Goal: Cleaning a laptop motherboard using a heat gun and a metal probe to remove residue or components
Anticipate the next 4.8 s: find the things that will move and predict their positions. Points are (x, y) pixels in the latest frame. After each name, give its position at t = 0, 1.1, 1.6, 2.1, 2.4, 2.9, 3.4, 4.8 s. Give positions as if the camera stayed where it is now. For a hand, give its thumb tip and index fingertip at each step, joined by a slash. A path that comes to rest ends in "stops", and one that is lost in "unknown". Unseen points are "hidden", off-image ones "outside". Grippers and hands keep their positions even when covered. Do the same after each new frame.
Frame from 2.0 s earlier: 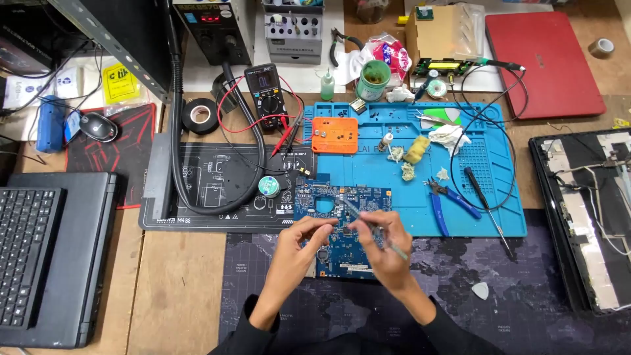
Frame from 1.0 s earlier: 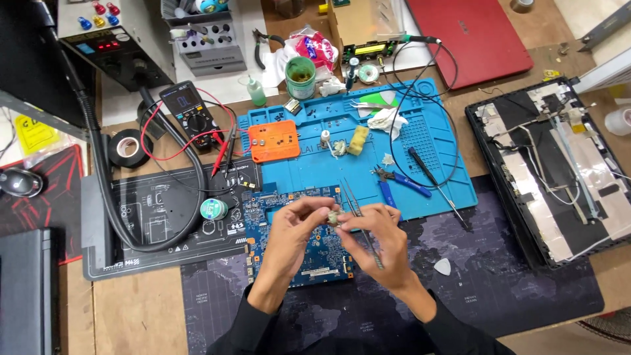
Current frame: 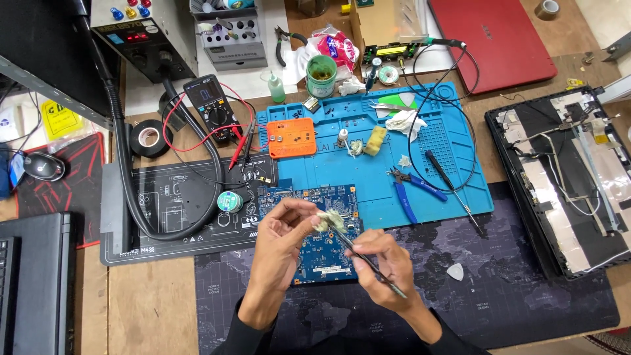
black hot air gun with hose: (93, 49) (93, 49) (93, 49) (93, 40) (55, 28) outside (113, 130) (198, 166)
metal tweezers: (370, 262) (309, 185) (184, 115) (191, 102) (221, 114) (283, 178) (393, 221) (365, 175)
small stained tissue wad: (329, 221) (373, 170) stops
left hand: (318, 219)/(312, 209) (247, 162)/(258, 163) (139, 118)/(142, 106) (102, 87)/(119, 79) (67, 76)/(81, 65) outside (18, 182)/(51, 129) (183, 164)/(177, 165)
right hand: (356, 259)/(356, 253) (285, 160)/(279, 157) (153, 110)/(158, 118) (164, 96)/(167, 106) (197, 92)/(184, 101) (249, 167)/(249, 173) (385, 205)/(386, 194) (357, 175)/(353, 171)

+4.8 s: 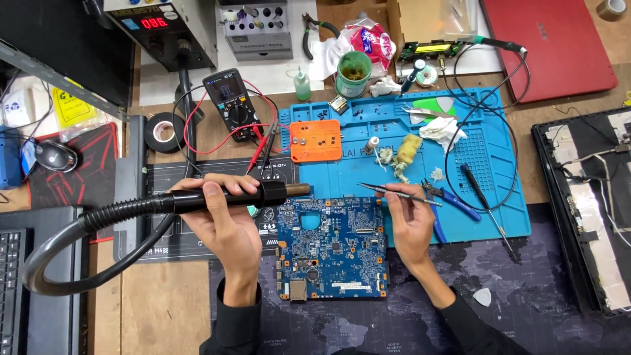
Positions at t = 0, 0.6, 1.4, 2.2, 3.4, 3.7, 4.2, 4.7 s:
black hot air gun with hose: (227, 197) (196, 213) (158, 231) (253, 164) (248, 172) (241, 178) (263, 153) (268, 148)
metal tweezers: (399, 194) (334, 146) (338, 162) (386, 169) (387, 95) (406, 91) (388, 122) (359, 151)
orange parts tray: (315, 141) (313, 142) (329, 166) (336, 168) stops
small white-capped bottle: (371, 145) (371, 145) (371, 145) (371, 145) (372, 102) stops
left hand: (207, 184)/(200, 184) (164, 203)/(158, 200) (122, 220)/(117, 219) (250, 147)/(239, 147) (242, 158)/(231, 159) (234, 162)/(226, 162) (267, 136)/(258, 138) (276, 134)/(268, 134)
right hand: (390, 193)/(386, 188) (333, 167)/(333, 138) (345, 194)/(342, 150) (382, 174)/(375, 158) (367, 111)/(373, 100) (385, 98)/(390, 85) (366, 144)/(367, 132) (355, 153)/(357, 148)

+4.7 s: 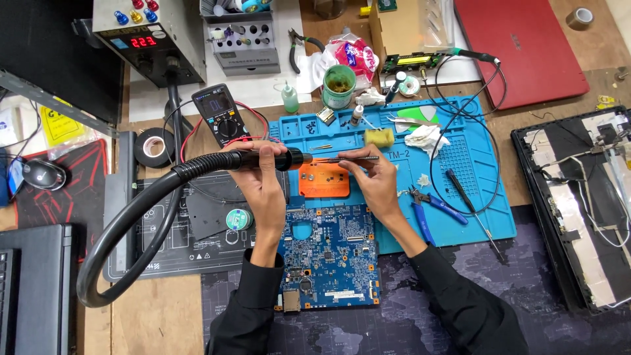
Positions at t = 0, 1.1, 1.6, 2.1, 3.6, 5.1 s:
black hot air gun with hose: (254, 160) (269, 187) (285, 197) (295, 194) (303, 190) (301, 189)
metal tweezers: (345, 160) (385, 190) (384, 203) stops
left hand: (262, 145)/(255, 146) (274, 171)/(265, 172) (318, 190)/(306, 187) (329, 189)/(319, 184) (337, 188)/(328, 182) (337, 189)/(328, 184)
right hand: (341, 162)/(343, 156) (375, 191)/(381, 187) (374, 205)/(382, 202) stops

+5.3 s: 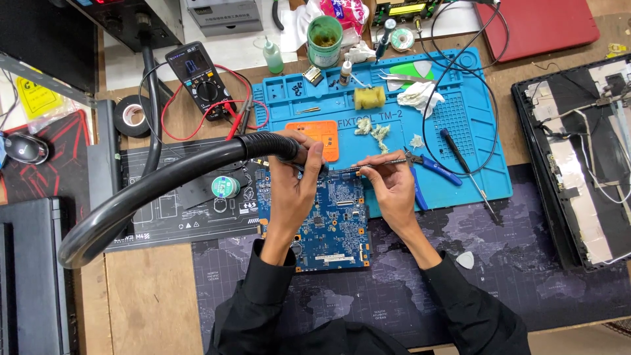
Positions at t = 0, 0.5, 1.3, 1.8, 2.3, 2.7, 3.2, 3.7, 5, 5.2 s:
black hot air gun with hose: (279, 146) (281, 145) (281, 143) (275, 141) (280, 142) (284, 140) (283, 139) (282, 138) (289, 142) (295, 143)

